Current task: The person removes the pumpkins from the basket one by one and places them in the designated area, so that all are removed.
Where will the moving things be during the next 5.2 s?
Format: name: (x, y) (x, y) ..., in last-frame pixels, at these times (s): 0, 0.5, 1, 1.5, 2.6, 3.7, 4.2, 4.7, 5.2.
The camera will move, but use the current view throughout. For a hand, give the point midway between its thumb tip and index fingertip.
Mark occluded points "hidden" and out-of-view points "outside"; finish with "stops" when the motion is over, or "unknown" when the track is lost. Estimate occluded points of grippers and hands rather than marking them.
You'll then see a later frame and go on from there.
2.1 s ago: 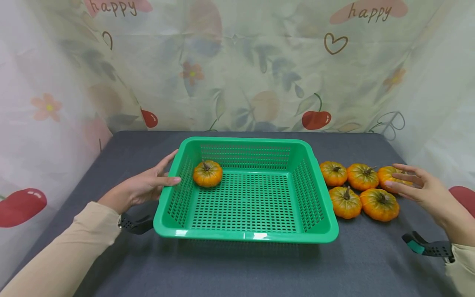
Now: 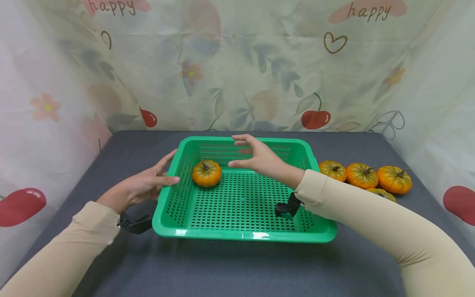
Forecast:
small orange pumpkin: (206, 174) (206, 174) (206, 174) (207, 172) (206, 169) (230, 146) (254, 147) (285, 150) (326, 152)
right hand: (231, 150) (219, 166) (213, 170) (206, 170) (206, 169) (226, 147) (249, 146) (279, 147) (319, 149)

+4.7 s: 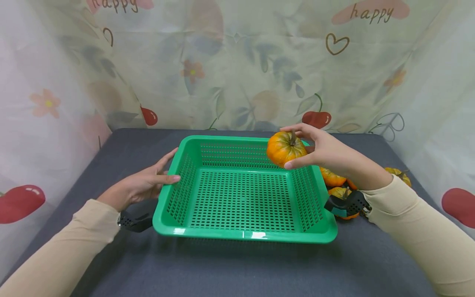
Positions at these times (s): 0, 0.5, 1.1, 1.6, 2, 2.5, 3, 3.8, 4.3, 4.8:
small orange pumpkin: (286, 150) (327, 153) (364, 165) (395, 180) (412, 191) (421, 202) (418, 207) (414, 211) stops
right hand: (281, 147) (320, 150) (356, 159) (385, 172) (401, 180) (412, 191) (410, 193) (405, 193) (404, 198) (404, 198)

